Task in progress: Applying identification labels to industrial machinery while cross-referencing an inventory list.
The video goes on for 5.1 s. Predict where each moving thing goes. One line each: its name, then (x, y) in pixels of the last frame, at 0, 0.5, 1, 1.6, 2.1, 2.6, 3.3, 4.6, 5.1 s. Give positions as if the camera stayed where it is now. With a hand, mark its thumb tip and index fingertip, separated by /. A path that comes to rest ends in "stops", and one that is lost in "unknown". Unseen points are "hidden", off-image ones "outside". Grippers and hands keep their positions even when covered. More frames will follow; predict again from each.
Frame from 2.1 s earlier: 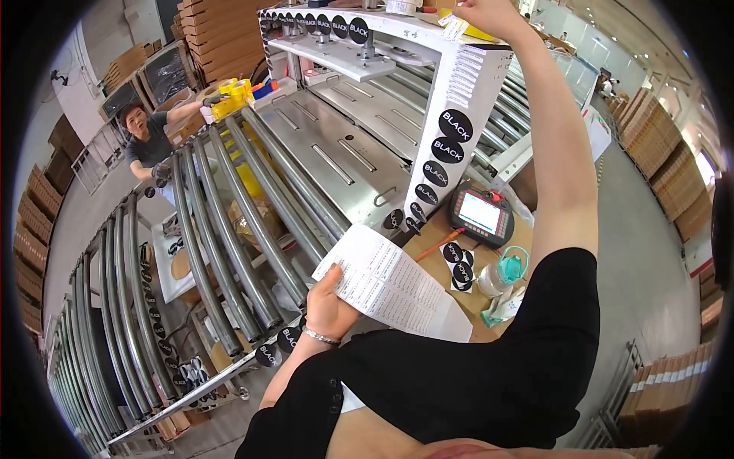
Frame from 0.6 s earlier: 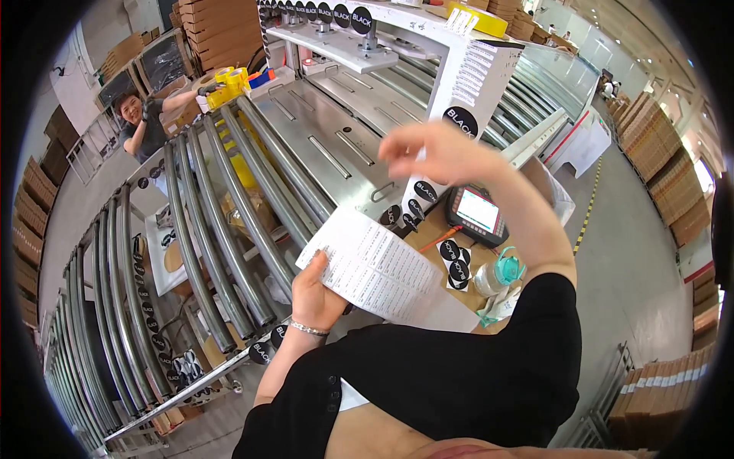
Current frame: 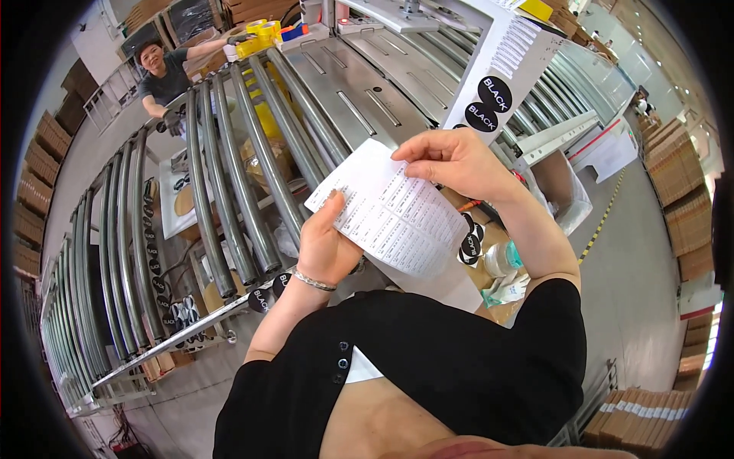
long white label sheet: (387, 215) (385, 214) (400, 222) (390, 216) (386, 212) (387, 195) (388, 202) (375, 193) (391, 189)
small white label: (392, 172) (390, 185) (465, 6) hidden hidden hidden hidden hidden hidden
left hand: (336, 191)/(362, 173) (334, 197)/(355, 179) (337, 194)/(358, 180) (334, 195)/(351, 180) (338, 192)/(356, 180) (319, 177)/(342, 158) (326, 185)/(347, 165) (321, 178)/(339, 164) (320, 171)/(341, 156)
right hand: (412, 173)/(396, 156) (403, 179)/(404, 171) outside outside outside (418, 156)/(407, 146) (404, 167)/(399, 158) outside (398, 154)/(391, 148)

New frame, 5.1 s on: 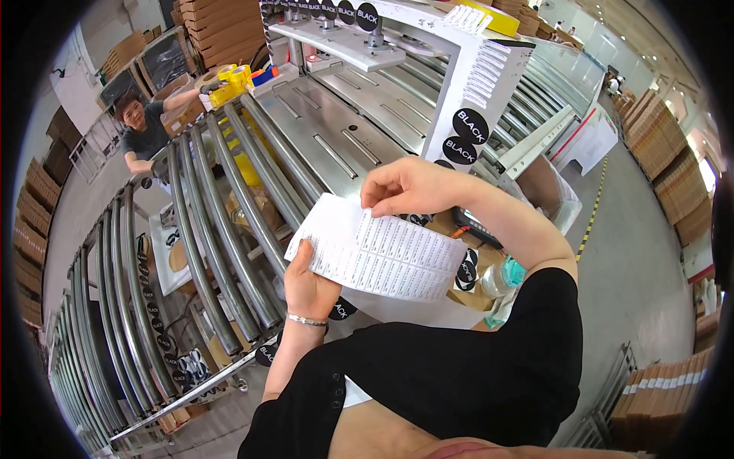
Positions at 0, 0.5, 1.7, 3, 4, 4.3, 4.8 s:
long white label sheet: (376, 250) (378, 258) (366, 255) (360, 250) (420, 259) (446, 263) (403, 260)
left hand: (304, 239)/(323, 220) (306, 254)/(324, 224) (319, 249)/(325, 222) (316, 248)/(321, 229) (362, 237)/(378, 219) (392, 234)/(409, 218) (352, 237)/(367, 217)
right hand: (378, 216)/(371, 210) (382, 217)/(370, 211) (377, 224)/(374, 217) (447, 17)/(451, 1) (429, 231)/(418, 217) (462, 242)/(456, 231) (413, 234)/(415, 226)

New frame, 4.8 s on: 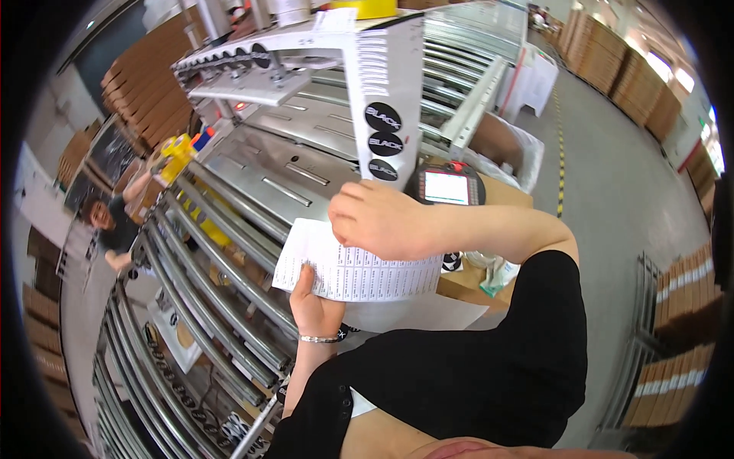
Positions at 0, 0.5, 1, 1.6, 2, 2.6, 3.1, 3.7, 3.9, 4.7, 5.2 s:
long white label sheet: (356, 269) (340, 266) hidden hidden (340, 272) (351, 274) (323, 265) (321, 264) (321, 261) (326, 259) (329, 257)
left hand: (305, 264)/(315, 241) (290, 273)/(295, 252) unknown
right hand: (348, 244)/(348, 235) (299, 24)/(296, 14) (306, 20)/(306, 10) outside (369, 24)/(346, 25) (346, 17)/(323, 23) (321, 204)/(306, 205) (326, 235)/(315, 231) (326, 230)/(320, 226) (300, 21)/(298, 9) (294, 28)/(290, 11)

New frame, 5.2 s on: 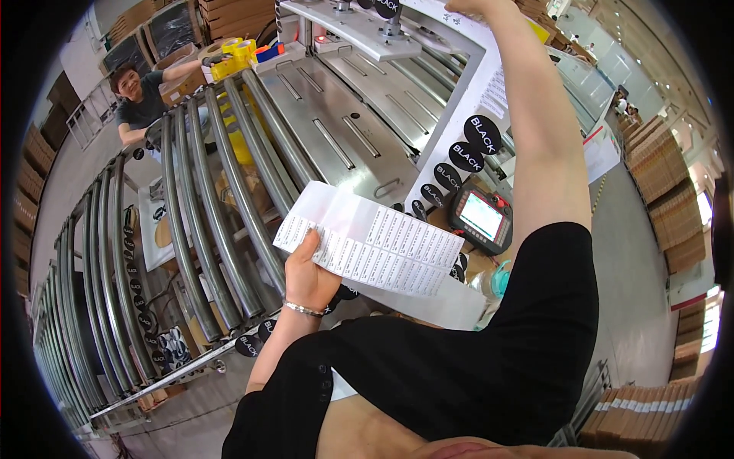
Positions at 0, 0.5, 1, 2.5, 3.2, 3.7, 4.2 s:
long white label sheet: (369, 240) (358, 233) (349, 239) (352, 245) (338, 244) (363, 275) (340, 298)
left hand: (313, 229)/(325, 210) (305, 222)/(319, 200) (302, 233)/(314, 208) (303, 239)/(311, 219) (302, 240)/(311, 220) (329, 261)/(341, 241) (294, 284)/(310, 263)
right hand: (457, 1)/outside (395, 204)/(385, 198) (384, 219)/(378, 208) outside (366, 204)/(350, 169) (389, 288)/(376, 260) (369, 309)/(356, 279)

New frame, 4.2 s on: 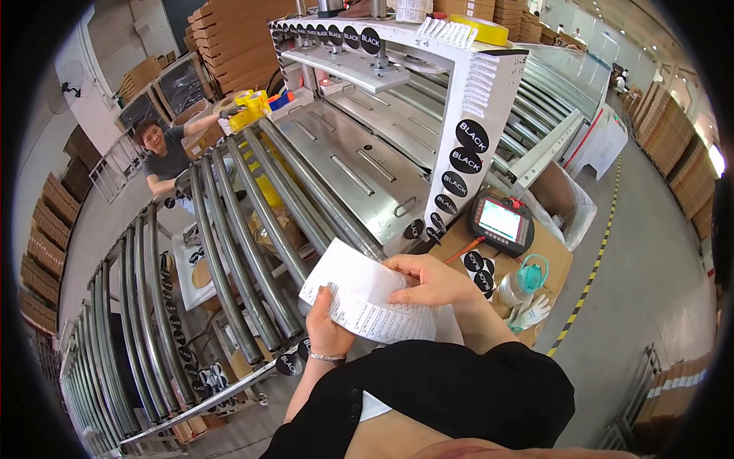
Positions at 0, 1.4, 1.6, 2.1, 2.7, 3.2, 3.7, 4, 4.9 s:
long white label sheet: (367, 296) (307, 302) (322, 308) (409, 328) (514, 328) (518, 325) (514, 327) (498, 321) (520, 339)
left hand: (326, 288)/(339, 271) (263, 300)/(256, 277) (269, 294)/(271, 276) (361, 304)/(363, 288) (461, 271)/(467, 257) (470, 274)/(475, 259) (459, 275)/(466, 260) (456, 276)/(463, 262) (481, 290)/(503, 285)
right hand: (393, 301)/(379, 277) (375, 304)/(366, 299) (396, 323)/(390, 317) (478, 353)/(472, 347) (552, 355)/(545, 347) (551, 346)/(544, 343) (552, 355)/(541, 341) unknown

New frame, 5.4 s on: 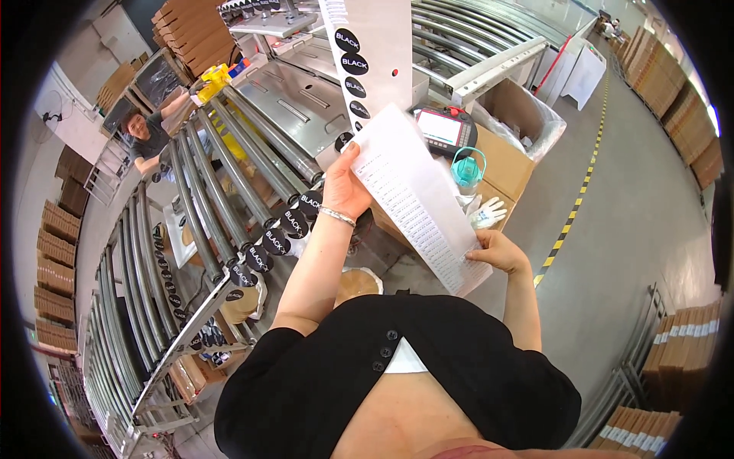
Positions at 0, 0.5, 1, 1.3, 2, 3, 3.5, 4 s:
long white label sheet: (416, 195) (415, 197) (431, 202) (438, 211) (429, 191) (498, 228) (520, 169) (493, 200)
left hand: (353, 143)/(370, 134) (358, 137)/(370, 130) (376, 140)/(394, 137) (385, 152)/(406, 151) (366, 140)/(396, 146) (338, 250)/(346, 255) (378, 236)/(382, 240) (385, 254)/(388, 259)
right hand: (470, 257)/(458, 240) (469, 251)/(459, 238) (461, 219)/(452, 209) (446, 208)/(449, 194) (444, 185)/(445, 180) (507, 202)/(513, 194) (526, 163)/(527, 155) (502, 191)/(505, 182)

